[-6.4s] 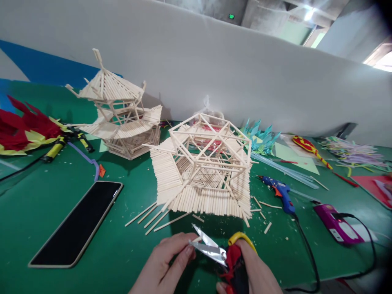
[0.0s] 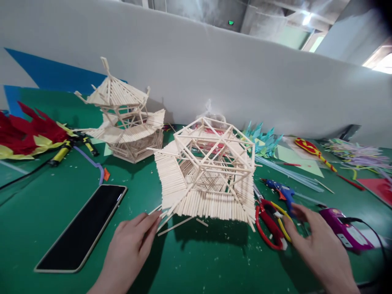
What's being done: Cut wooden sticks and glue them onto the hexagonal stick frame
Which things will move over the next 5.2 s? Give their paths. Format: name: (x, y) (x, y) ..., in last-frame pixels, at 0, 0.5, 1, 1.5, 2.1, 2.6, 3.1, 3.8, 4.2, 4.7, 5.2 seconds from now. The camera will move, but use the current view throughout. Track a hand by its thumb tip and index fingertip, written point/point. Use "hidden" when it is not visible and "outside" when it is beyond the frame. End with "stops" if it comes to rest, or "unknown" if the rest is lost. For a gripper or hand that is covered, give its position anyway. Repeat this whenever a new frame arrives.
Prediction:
bunch of wooden sticks: (163, 216) (164, 216) (168, 224) (175, 223) (141, 218) (147, 225) (162, 222) (158, 217) (150, 216) (157, 220) (161, 219)
left hand: (159, 222)/(161, 221) (169, 217)/(165, 217) (162, 238)/(166, 232) (163, 229)/(167, 231) (148, 220)/(151, 215) (156, 231)/(159, 230) (173, 222)/(177, 220) (172, 211)/(173, 204) (161, 205)/(168, 202) (174, 216)/(178, 212) (175, 214)/(177, 206)
right hand: (282, 221)/(286, 209) (184, 232)/(176, 227) (175, 235)/(169, 234) (191, 248)/(182, 245) (149, 251)/(153, 210) (145, 238)/(143, 213) (154, 227)/(147, 222) (151, 227)/(146, 215) (177, 224)/(168, 217) (176, 225)/(170, 220) (156, 226)/(156, 218)

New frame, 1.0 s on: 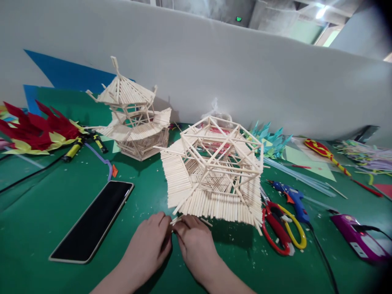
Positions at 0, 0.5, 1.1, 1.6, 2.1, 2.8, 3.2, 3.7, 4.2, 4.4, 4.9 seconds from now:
bunch of wooden sticks: (173, 221) (180, 221) (147, 214) (153, 222) (168, 219) (163, 214) (156, 213) (163, 217) (166, 216) (167, 215) (164, 216)
left hand: (167, 235)/(171, 229) (168, 226)/(172, 228) (154, 216)/(157, 211) (162, 228)/(165, 227) (179, 220)/(182, 218) (177, 209)/(179, 202) (167, 202)/(173, 199) (180, 214)/(183, 210) (180, 212)/(182, 204) (177, 214)/(178, 205) (176, 216)/(174, 214)
right hand: (180, 233)/(174, 231) (195, 246)/(187, 243) (155, 247)/(160, 207) (151, 234)/(149, 210) (160, 223)/(153, 218) (157, 223)/(152, 212) (183, 222)/(173, 214) (182, 223)/(175, 218) (162, 223)/(162, 215) (162, 222)/(161, 214) (159, 221)/(159, 217)

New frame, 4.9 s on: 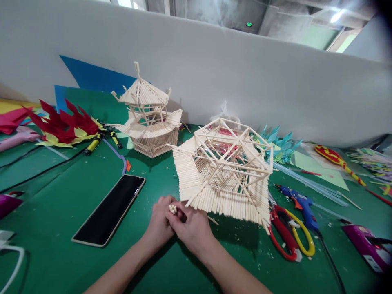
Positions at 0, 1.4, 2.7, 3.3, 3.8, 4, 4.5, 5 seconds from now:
bunch of wooden sticks: (173, 210) (176, 204) (173, 208) (172, 214) (176, 216) (176, 215) (176, 214) (169, 223)
left hand: (184, 211)/(182, 209) (181, 208)/(183, 204) (175, 212)/(176, 202) (177, 218)/(179, 216) (175, 209)/(182, 212) (175, 208)/(181, 215) (173, 206)/(180, 210) (178, 211)/(184, 211)
right hand: (169, 213)/(169, 210) (174, 214)/(171, 208) (172, 220)/(172, 214) (174, 223)/(172, 217) (172, 220)/(170, 215) (173, 221)/(172, 216) (172, 222)/(170, 216) (165, 235)/(162, 236)

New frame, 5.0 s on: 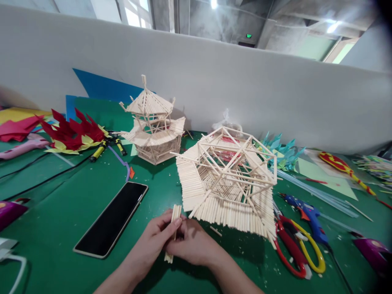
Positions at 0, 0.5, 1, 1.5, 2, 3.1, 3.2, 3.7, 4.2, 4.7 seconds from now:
bunch of wooden sticks: (173, 233) (171, 227) hidden hidden hidden hidden hidden (164, 203) stops
wooden stick: hidden (178, 229) (190, 269) (224, 234) (271, 185) (235, 156) (234, 156) stops
left hand: (182, 220)/(188, 221) (183, 207)/(187, 220) unknown
right hand: (169, 246)/(165, 247) (177, 228)/(178, 246) (197, 281)/(195, 284) unknown

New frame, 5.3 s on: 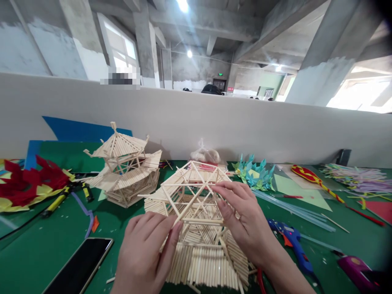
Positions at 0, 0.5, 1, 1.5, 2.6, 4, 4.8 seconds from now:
wooden stick: (191, 203) (192, 203) (191, 202) (191, 202) (190, 202) (190, 204) (185, 209)
left hand: (179, 231)/(181, 225) (179, 230)/(182, 226) (179, 226)/(181, 228) (179, 227)/(182, 230) (180, 226)/(182, 232) (179, 229)/(183, 226) (178, 229)/(181, 233)
right hand: (220, 202)/(210, 190) (221, 197)/(211, 187) (216, 191)/(204, 185) (211, 191)/(200, 184) (213, 189)/(202, 183) (212, 191)/(200, 184) (200, 196)/(190, 200)

